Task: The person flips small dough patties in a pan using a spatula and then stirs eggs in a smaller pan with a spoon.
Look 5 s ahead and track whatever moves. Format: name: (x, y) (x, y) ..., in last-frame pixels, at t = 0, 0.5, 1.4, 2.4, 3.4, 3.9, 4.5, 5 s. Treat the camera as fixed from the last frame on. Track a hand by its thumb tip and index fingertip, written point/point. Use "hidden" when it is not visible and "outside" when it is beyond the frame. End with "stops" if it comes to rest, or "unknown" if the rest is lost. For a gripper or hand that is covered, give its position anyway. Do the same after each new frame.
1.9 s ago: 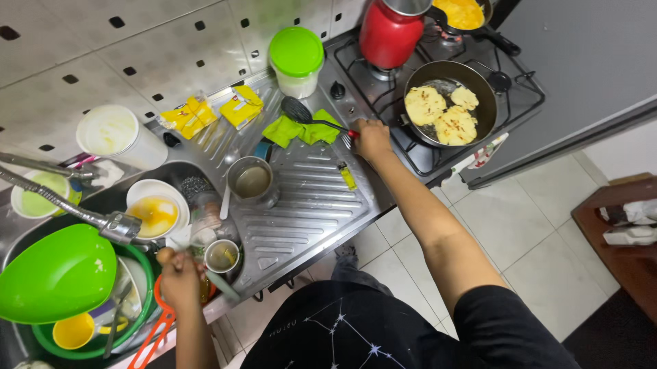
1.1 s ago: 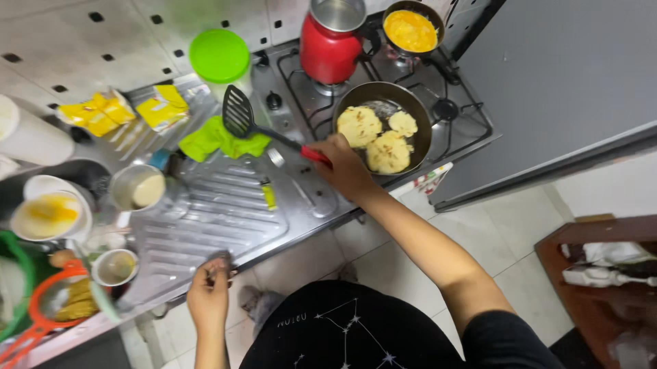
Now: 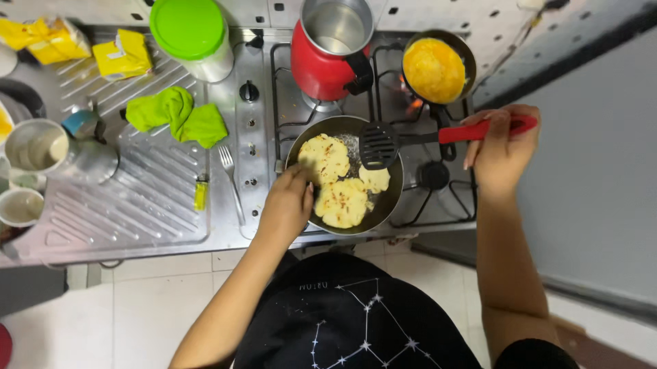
black slotted spatula with red handle: (436, 136) (439, 119) (405, 171) (456, 162) (428, 192) (403, 192) (449, 228) (502, 248)
left hand: (310, 186)/(308, 173) (331, 181)/(324, 159) (343, 183)/(333, 164) (351, 179)/(339, 159) (336, 204)/(336, 195) (336, 210)/(339, 195) (370, 173)/(363, 157) (371, 186)/(365, 156)
right hand: (504, 109)/(497, 116) (485, 76)/(487, 83) (466, 160)/(462, 166) (526, 207)/(512, 186) (434, 166)/(452, 159) (413, 155)/(424, 161) (514, 257)/(507, 225) (611, 291)/(568, 257)

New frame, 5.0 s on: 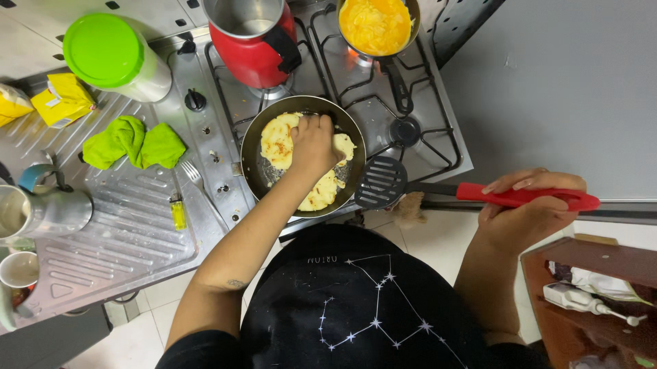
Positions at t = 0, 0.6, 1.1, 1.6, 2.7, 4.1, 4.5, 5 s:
black slotted spatula with red handle: (457, 191) (464, 174) (451, 160) (409, 130) (395, 135) (382, 138) (391, 135) (397, 158)
large dough patty: (319, 192) (319, 192) (319, 192) (321, 182) (317, 184) (286, 165) (286, 199) (299, 194)
small dough patty: (344, 148) (330, 129) (332, 128) (313, 154) stops
left hand: (342, 159)/(327, 131) (316, 151)/(325, 118) (341, 161)/(340, 133) (304, 191)/(299, 187) (295, 195)/(302, 181) (274, 179)/(265, 168) (252, 217)/(261, 196) (294, 202)/(275, 193)
right hand: (563, 208)/(528, 181) (571, 178)/(532, 162) (542, 160)/(510, 149) (483, 100)/(452, 97) (458, 96)/(431, 99) (466, 129)/(440, 127) (483, 132)/(448, 128) (477, 155)/(455, 143)

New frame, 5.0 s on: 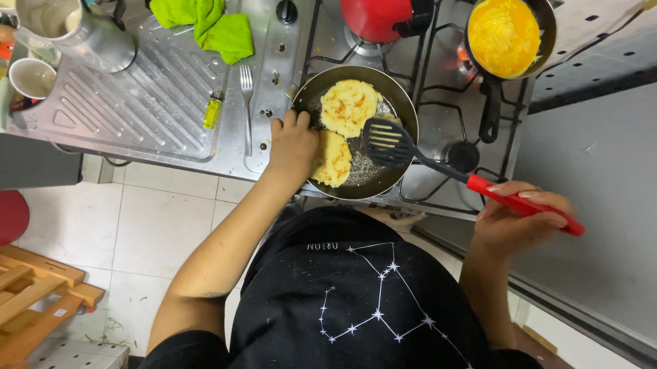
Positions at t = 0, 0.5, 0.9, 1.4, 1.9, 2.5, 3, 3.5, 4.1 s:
black slotted spatula with red handle: (464, 178) (467, 177) (480, 176) (517, 178) (533, 190) (435, 179) (447, 165) (259, 201) (88, 164)
left hand: (323, 163)/(311, 144) (329, 172)/(329, 134) (322, 143)/(319, 148) (293, 126)/(297, 126) (306, 137)/(310, 138) (308, 142)/(306, 142) (326, 180)/(313, 172) outside outside/(7, 237)
right hand: (553, 220)/(530, 196) (548, 226)/(524, 200) (570, 233)/(550, 201) (560, 189)/(622, 233) (629, 244)/(601, 212) (495, 180)/(485, 178) (522, 169)/(504, 174) (335, 208)/(324, 209) (124, 216)/(112, 207)

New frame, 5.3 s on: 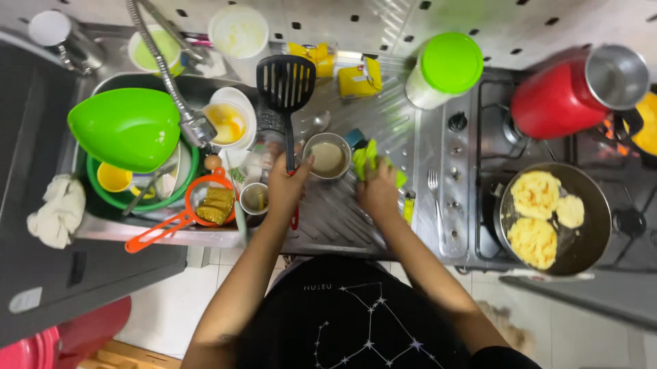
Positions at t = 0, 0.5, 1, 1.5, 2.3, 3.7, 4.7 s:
black slotted spatula with red handle: (289, 144) (299, 143) (248, 168) (341, 213) (353, 190) stops
green cloth: (372, 162) (373, 219) (281, 246) (339, 211) stops
metal fork: (436, 205) (436, 205) (436, 205) (440, 197) (558, 368) outside outside
left hand: (311, 156)/(301, 146) (310, 155)/(307, 148) (250, 182)/(256, 187) (330, 227)/(332, 228) (457, 298)/(446, 266) outside outside
right hand: (361, 182)/(362, 160) (371, 231)/(370, 222) (293, 244)/(288, 236) (443, 220)/(458, 206) outside outside outside

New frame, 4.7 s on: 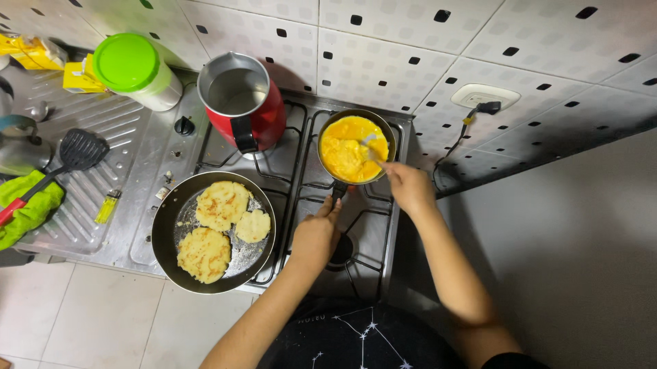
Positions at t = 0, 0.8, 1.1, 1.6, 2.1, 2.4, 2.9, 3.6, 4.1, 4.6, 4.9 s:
metal fork: (375, 153) (368, 148) (393, 128) (391, 167) (379, 153) (398, 145) (372, 169) (371, 143) (396, 143) (367, 145) (401, 139)
right hand: (389, 170)/(382, 165) (383, 153)/(375, 150) (410, 129)/(406, 133) (403, 158)/(402, 161) (391, 156)/(388, 154) (419, 152)/(414, 151) (383, 168)/(380, 167) (384, 144)/(377, 142) (409, 145)/(404, 145) (376, 145)/(371, 146) (418, 147)/(410, 144)

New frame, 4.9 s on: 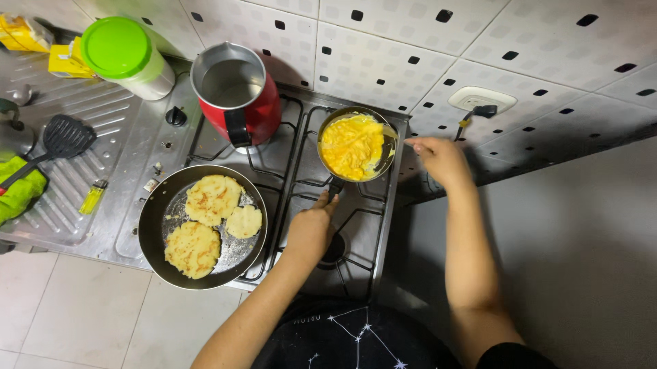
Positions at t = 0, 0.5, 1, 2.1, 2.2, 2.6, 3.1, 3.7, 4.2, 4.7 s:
metal fork: (397, 137) (365, 154) (392, 146) (367, 141) (366, 157) (387, 140) (384, 130) (393, 144) (364, 165) (373, 153)
right hand: (414, 146)/(406, 143) (376, 167)/(368, 161) (402, 161)/(396, 152) (375, 155)/(369, 151) (380, 168)/(374, 164) (397, 156)/(392, 147) (394, 140)/(389, 136) (408, 138)/(407, 142) (365, 167)/(358, 162) (386, 163)/(380, 161)

